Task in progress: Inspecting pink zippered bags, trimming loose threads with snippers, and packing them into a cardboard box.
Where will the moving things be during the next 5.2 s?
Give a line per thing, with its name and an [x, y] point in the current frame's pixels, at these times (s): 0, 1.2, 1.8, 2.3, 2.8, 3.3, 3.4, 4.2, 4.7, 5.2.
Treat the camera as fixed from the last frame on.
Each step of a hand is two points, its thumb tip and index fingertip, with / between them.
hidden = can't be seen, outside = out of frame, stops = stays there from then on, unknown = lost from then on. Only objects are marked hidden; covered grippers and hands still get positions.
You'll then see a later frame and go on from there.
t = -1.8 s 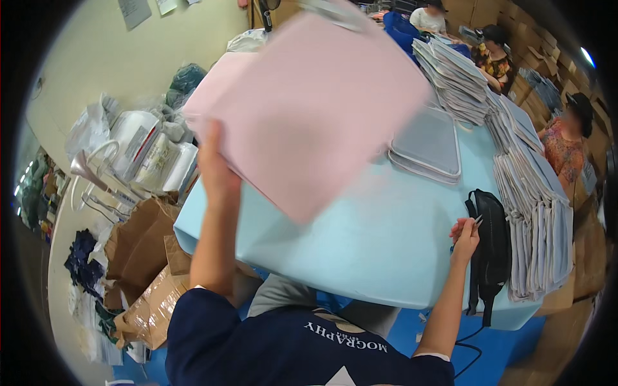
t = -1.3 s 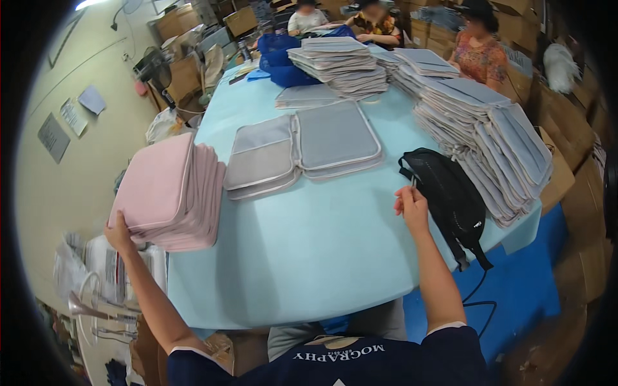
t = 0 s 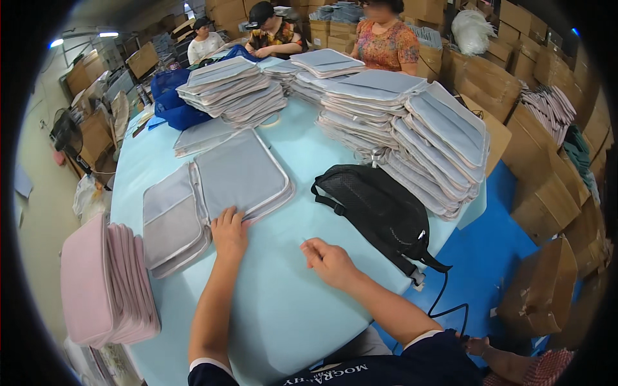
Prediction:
pink zippered bag: [201, 193] [254, 306] [259, 332] [258, 321] [255, 338] [246, 348] stops
thread snippers: [308, 244] [375, 227] [361, 272] [262, 253] [255, 253] [238, 272] [237, 272] [302, 219] [302, 229] [307, 227]
left hand: [247, 222]/[242, 211] [333, 360]/[332, 355] [265, 367]/[254, 354] [230, 265]/[230, 259] [207, 296]/[207, 297] [217, 274]/[222, 279] [218, 276]/[222, 282] [230, 284]/[225, 284] [236, 285]/[231, 285] [233, 285]/[231, 285]
right hand: [308, 247]/[310, 250] [360, 236]/[359, 234] [365, 278]/[365, 274] [276, 256]/[271, 256] [260, 259]/[268, 256] [253, 272]/[253, 272] [252, 273]/[252, 273] [299, 240]/[306, 238] [301, 242]/[308, 235] [308, 245]/[308, 242]

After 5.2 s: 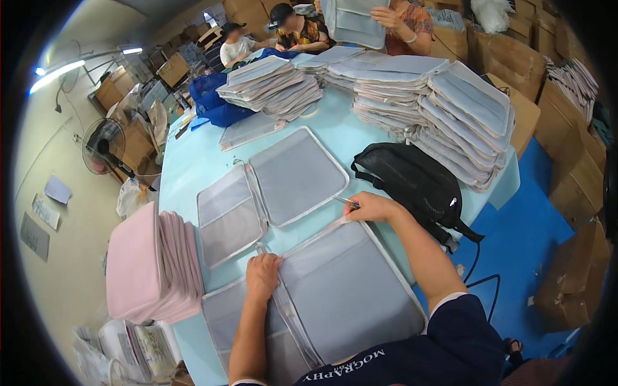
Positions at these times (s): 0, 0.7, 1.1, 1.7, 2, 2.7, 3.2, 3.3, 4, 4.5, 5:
pink zippered bag: [290, 316] [291, 317] [292, 317] [292, 315] [297, 319] [316, 304] [320, 297] [330, 296] [347, 295] [344, 291] [341, 282]
thread snippers: [350, 203] [339, 210] [339, 211] [335, 212] [342, 213] [308, 227] [282, 237] [295, 226] [304, 228] [291, 241] [294, 232]
left hand: [281, 260]/[278, 260] [277, 259]/[274, 259] [277, 259]/[272, 259] [278, 259]/[273, 258] [271, 270]/[269, 270] [213, 293]/[210, 289] [211, 292]/[215, 297] [209, 284]/[218, 292] [236, 272]/[232, 276] [241, 272]/[235, 272] [232, 270]/[231, 270]
right hand: [351, 219]/[351, 217] [349, 217]/[349, 213] [348, 214]/[348, 210] [342, 216]/[346, 211] [351, 215]/[352, 213] [286, 236]/[288, 232] [284, 245]/[291, 245] [289, 238]/[298, 240] [304, 240]/[312, 239] [303, 239]/[302, 230] [305, 230]/[304, 226]

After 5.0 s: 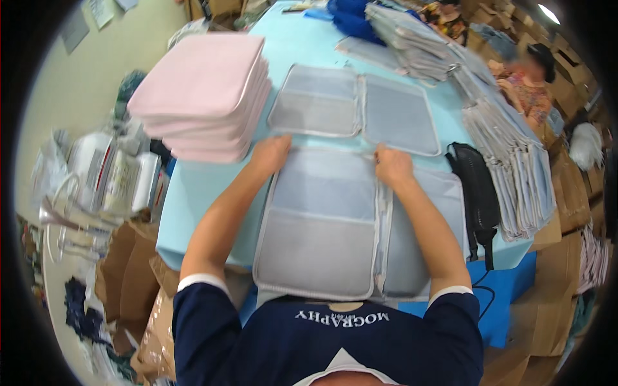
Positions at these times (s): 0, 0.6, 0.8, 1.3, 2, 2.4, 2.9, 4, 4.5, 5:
pink zippered bag: [380, 222] [376, 211] [377, 211] [376, 207] [371, 210] [369, 207] [366, 212] [365, 211] [365, 209] [360, 207]
thread snippers: [372, 154] [364, 142] [365, 144] [366, 141] [363, 139] [362, 137] [357, 142] [357, 142] [358, 134] [360, 138]
left hand: [288, 145]/[286, 146] [252, 264]/[264, 267] [246, 259]/[254, 252] [253, 252]/[247, 258] [342, 296]/[341, 290] [351, 268]/[351, 275] [348, 278]/[351, 284] [372, 282]/[370, 279] [369, 276]/[364, 284] [352, 278]/[349, 277]
right hand: [383, 160]/[383, 155] [374, 147]/[374, 145] [371, 149]/[373, 147] [373, 145]/[374, 142] [369, 144]/[372, 139] [371, 146]/[371, 141] [370, 151]/[371, 147] stops

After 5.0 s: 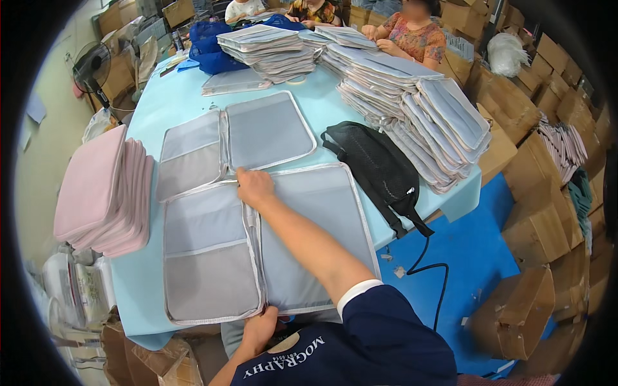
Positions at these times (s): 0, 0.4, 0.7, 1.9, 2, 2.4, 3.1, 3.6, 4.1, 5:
pink zippered bag: [255, 239] [262, 239] [260, 233] [248, 222] [246, 223] [246, 216] [254, 221] [249, 231] [247, 233] [291, 216]
thread snippers: [234, 174] [246, 172] [350, 174] [375, 232] [379, 240] [371, 243] [382, 231] [385, 229] [386, 232] [388, 222]
left hand: [274, 310]/[276, 308] [322, 324]/[325, 309] [335, 279]/[355, 280] [326, 267]/[341, 277] [323, 268]/[340, 279] [317, 265]/[336, 275] [282, 285]/[284, 277] [276, 293]/[271, 284] [185, 317]/[170, 302] [263, 228]/[240, 216]
right hand: [245, 184]/[244, 179] [251, 169]/[254, 167] [348, 179]/[356, 179] [371, 236]/[382, 235] [369, 242]/[377, 237] [368, 249]/[376, 242] [384, 236]/[388, 236] [381, 229]/[386, 231] [377, 225]/[383, 229] [377, 225]/[371, 222]

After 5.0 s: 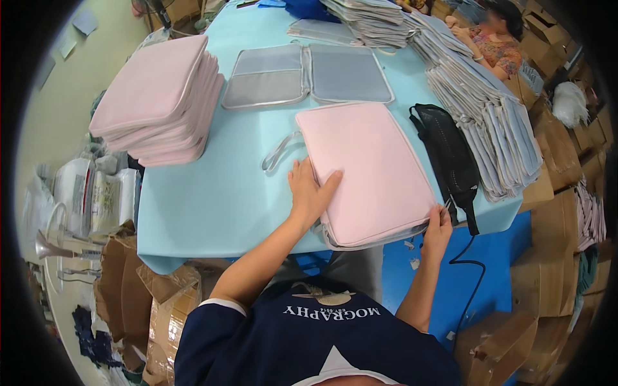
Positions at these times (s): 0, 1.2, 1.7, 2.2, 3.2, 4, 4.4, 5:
pink zippered bag: [367, 172] [331, 137] [335, 160] [328, 154] [312, 162] [283, 162] [287, 166] [288, 124]
thread snippers: [447, 207] [393, 203] [422, 196] [392, 230] [394, 222] [339, 253] [342, 248] [352, 181]
left hand: [339, 174]/[315, 157] [360, 174]/[356, 167] [306, 188]/[316, 165] [348, 223]/[353, 172] [272, 221]/[280, 184] [274, 249]/[282, 198] [283, 229]/[292, 201] [248, 171]/[252, 152]
right hand: [438, 206]/[431, 203] [385, 196]/[392, 189] [417, 199]/[419, 191] [384, 214]/[382, 207] [384, 208]/[382, 202] [340, 236]/[344, 225] [327, 235]/[336, 228] [327, 180]/[327, 168]

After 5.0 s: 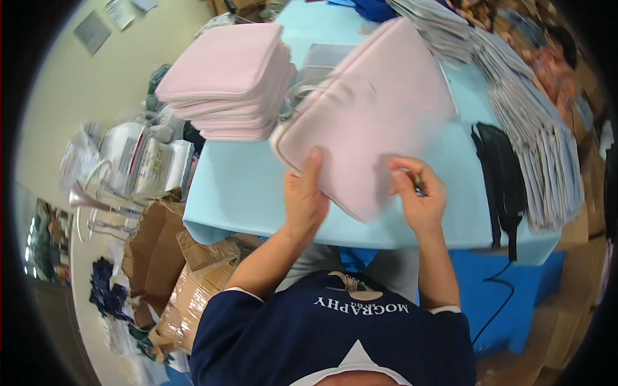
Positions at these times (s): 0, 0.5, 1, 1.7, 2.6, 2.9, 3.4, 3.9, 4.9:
pink zippered bag: [365, 118] [397, 174] [400, 171] [403, 171] [401, 174] [403, 173] [397, 177] stops
thread snippers: [417, 183] [428, 177] [397, 186] [399, 188] [377, 193] [392, 182] [376, 237] [360, 234] [389, 233]
left hand: [321, 156]/[325, 139] [338, 209]/[340, 200] [354, 181]/[350, 180] [325, 245]/[327, 242] [338, 227]/[341, 222] [347, 220]/[348, 217] [336, 225]/[349, 215] [340, 228]/[344, 221] [329, 245]/[332, 241]
right hand: [394, 179]/[396, 167] [415, 176]/[419, 174] [387, 188]/[388, 184] [391, 200]/[392, 189] [374, 208]/[379, 193] [383, 195]/[389, 177] [381, 251]/[389, 227] [366, 249]/[373, 228] [396, 242]/[395, 236]

